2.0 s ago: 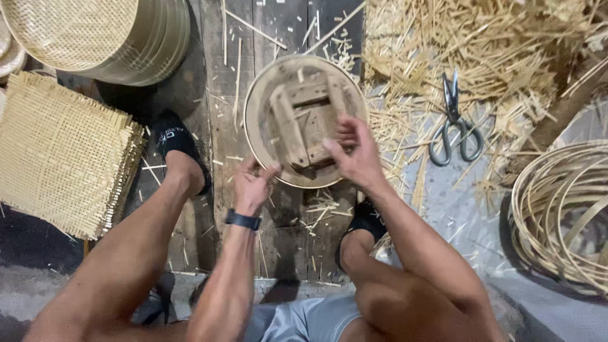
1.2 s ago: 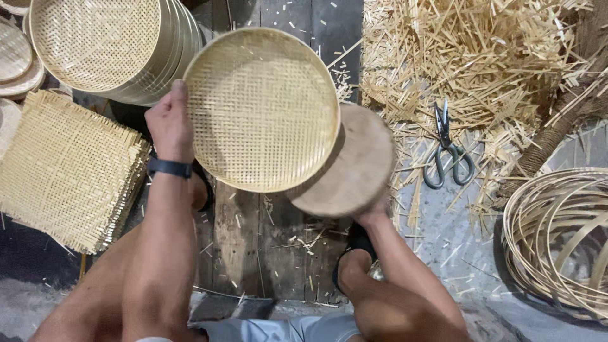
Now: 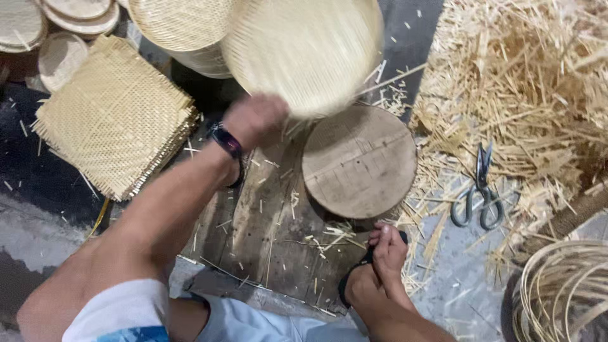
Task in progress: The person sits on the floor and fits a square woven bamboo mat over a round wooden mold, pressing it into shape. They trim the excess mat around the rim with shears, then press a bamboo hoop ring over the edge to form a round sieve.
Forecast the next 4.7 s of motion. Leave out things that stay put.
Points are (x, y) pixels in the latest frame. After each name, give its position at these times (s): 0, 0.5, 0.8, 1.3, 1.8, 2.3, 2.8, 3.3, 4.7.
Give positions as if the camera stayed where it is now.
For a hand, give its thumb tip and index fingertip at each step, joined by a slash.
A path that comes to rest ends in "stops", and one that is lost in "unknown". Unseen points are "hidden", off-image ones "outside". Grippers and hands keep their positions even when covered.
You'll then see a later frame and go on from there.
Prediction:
round woven bamboo sieve: (302, 46) outside (190, 10) stops
woven bamboo mat: (114, 116) (114, 116) (114, 116) (119, 114) (120, 114) (138, 122) (15, 108) (359, 161) (359, 156)
left hand: (274, 112)/(280, 111) (214, 55)/(219, 47) (213, 54)/(199, 22) (170, 153)/(150, 142) (181, 159)/(134, 127) (182, 168)/(171, 163) (84, 118)/(58, 87) (337, 206)/(335, 168) (300, 152)/(295, 145)
right hand: (384, 227)/(375, 226) (388, 230)/(379, 230) (388, 228)/(380, 228) (391, 226)/(384, 227) (393, 224)/(386, 226) (392, 218)/(385, 225) (401, 214)/(389, 215) (406, 194)/(410, 191) (348, 197)/(364, 169)

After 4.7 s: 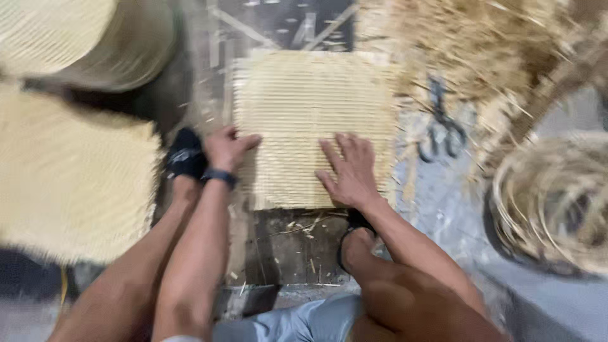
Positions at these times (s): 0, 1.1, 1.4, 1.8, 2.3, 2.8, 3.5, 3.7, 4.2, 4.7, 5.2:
bamboo hoop ring: hidden outside outside (358, 127) (344, 152) (317, 126) (316, 128) (317, 127) (315, 131) (324, 134) (319, 138)
left hand: (256, 139)/(248, 134) (221, 99)/(178, 71) (262, 96)/(253, 77) (243, 87)/(278, 100) (246, 112)/(254, 139) (254, 123)/(247, 111) (253, 127)/(249, 110) (255, 128)/(249, 118) (258, 124)/(246, 105) (313, 68)/(313, 58) (314, 69)/(308, 82)
right hand: (319, 172)/(325, 140) outside outside (484, 170)/(509, 116) (446, 94)/(440, 122) (378, 126)/(382, 110) (377, 129)/(380, 121) (378, 128)/(382, 120) (350, 146)/(368, 115) (291, 191)/(295, 163) (351, 58)/(351, 62)

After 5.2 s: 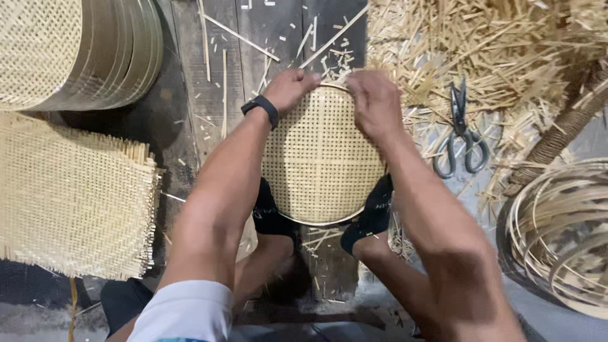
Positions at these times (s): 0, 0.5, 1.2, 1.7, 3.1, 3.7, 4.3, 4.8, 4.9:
round wooden mold: hidden hidden hidden hidden (318, 170) (317, 145) (322, 151) (317, 152) (316, 154)
woven bamboo mat: (323, 154) (318, 153) (316, 135) (314, 144) (317, 172) (317, 147) (322, 153) (316, 153) (316, 155)
bamboo hoop ring: (323, 154) (318, 154) (316, 136) (314, 144) (317, 172) (317, 145) (322, 152) (316, 153) (316, 155)
metal shears: (460, 130) (460, 130) (460, 130) (460, 130) (460, 130) (429, 184) (398, 146) (397, 141) (399, 146)
left hand: (319, 76)/(312, 88) (308, 68)/(301, 81) (210, 130)/(223, 139) (231, 118)/(253, 121) (314, 160)/(283, 136) (350, 178)/(354, 139) (355, 183)/(361, 141) (332, 194)/(357, 161) (324, 199)/(355, 170)
right hand: (359, 73)/(360, 75) (377, 95)/(368, 111) (536, 172)/(522, 171) (395, 123)/(368, 128) (416, 146)/(420, 137) (408, 197)/(412, 196) (402, 159)/(422, 148) (404, 152)/(414, 144) (399, 153)/(414, 143)

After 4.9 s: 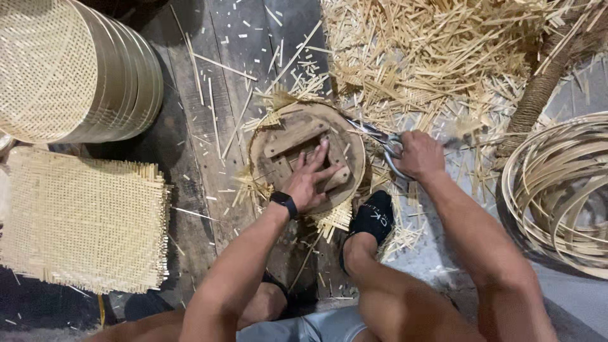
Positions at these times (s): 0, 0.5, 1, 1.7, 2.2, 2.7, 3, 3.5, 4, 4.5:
round wooden mold: (307, 158) (306, 161) (303, 164) (304, 163) (302, 164) (302, 167) (301, 166) (298, 167) (304, 168) (298, 171)
woven bamboo mat: (307, 159) (306, 162) (303, 164) (304, 164) (302, 165) (302, 168) (301, 167) (298, 167) (304, 169) (298, 172)
bamboo hoop ring: (307, 159) (306, 162) (303, 164) (304, 164) (302, 165) (302, 168) (301, 167) (298, 167) (304, 169) (298, 172)
metal shears: (383, 140) (370, 133) (365, 138) (354, 129) (366, 132) (366, 135) (371, 137) (366, 137) (355, 131) (370, 140)
left hand: (321, 199)/(344, 166) (347, 187)/(319, 151) (329, 204)/(322, 161) (344, 163)/(294, 138) (338, 185)/(310, 140) (325, 204)/(321, 153) (324, 198)/(311, 152) (337, 180)/(303, 151) (326, 206)/(315, 162) (305, 204)/(317, 176)
right hand: (385, 146)/(397, 135) (376, 147)/(393, 131) (384, 145)/(395, 137) (377, 143)/(386, 125) (377, 143)/(391, 132) (372, 145)/(389, 131) (376, 149)/(390, 139) (372, 147)/(383, 139) (376, 144)/(388, 130) (373, 147)/(384, 141)

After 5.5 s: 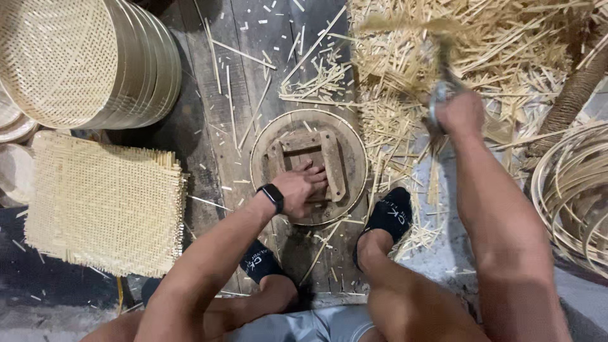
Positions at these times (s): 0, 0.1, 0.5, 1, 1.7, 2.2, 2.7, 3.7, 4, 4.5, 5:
round wooden mold: (309, 166) (309, 167) (309, 170) (308, 169) (316, 149) (293, 140) (377, 181) (308, 195) stops
woven bamboo mat: (309, 167) (308, 168) (309, 172) (308, 169) (316, 148) (290, 139) (284, 117) (295, 139) (321, 120) (44, 60) (63, 56)
bamboo hoop ring: (309, 167) (308, 168) (309, 172) (308, 169) (316, 148) (290, 139) (284, 117) (295, 139) (321, 120) (44, 60) (63, 56)
metal shears: (443, 85) (469, 91) (458, 105) stops
left hand: (313, 206)/(324, 181) (317, 165)/(320, 157) (328, 114)/(323, 112) (280, 126)/(264, 139) (294, 201)/(288, 199) (262, 183)/(253, 171) (228, 138)/(235, 151) (357, 175)/(344, 147) (314, 193)/(328, 174) (114, 101)/(117, 85) (128, 98)/(128, 78)
right hand: (423, 101)/(445, 97) (442, 124)/(485, 110) (360, 165)/(364, 166) (360, 182)/(365, 184) (367, 171)/(371, 170) (314, 158)/(321, 140) (419, 151)/(375, 141) (373, 191)/(373, 194) (384, 188)/(379, 188) (390, 184)/(387, 185) (391, 183)/(389, 184)

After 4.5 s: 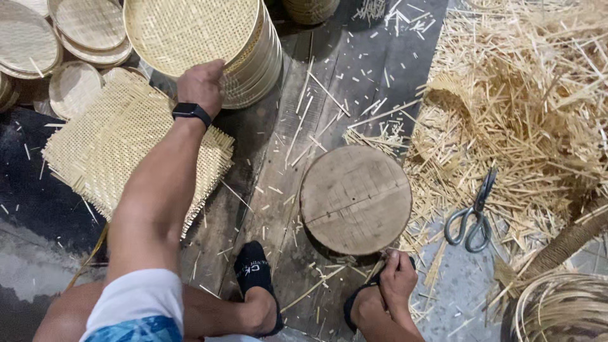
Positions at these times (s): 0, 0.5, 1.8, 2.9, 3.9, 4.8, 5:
woven bamboo mat: (193, 24) (200, 27) (217, 74) stops
bamboo hoop ring: (193, 24) (200, 27) (217, 74) stops
woven bamboo mat: (141, 157) (141, 157) (355, 156) (390, 198) (357, 197) stops
bamboo hoop ring: hidden hidden hidden hidden outside (468, 169) (433, 190)
left hand: (214, 77)/(224, 67) (220, 80)/(230, 66) (321, 232)/(332, 222) (334, 230)/(332, 225) (283, 177)/(260, 156) (383, 153)/(405, 167) (357, 148)/(355, 175)
right hand: (395, 252)/(391, 253) (395, 252)/(392, 252) (436, 233)/(413, 225) (349, 232)/(358, 207) (543, 335)/outside (478, 290)/(491, 264) (565, 238)/(574, 224)

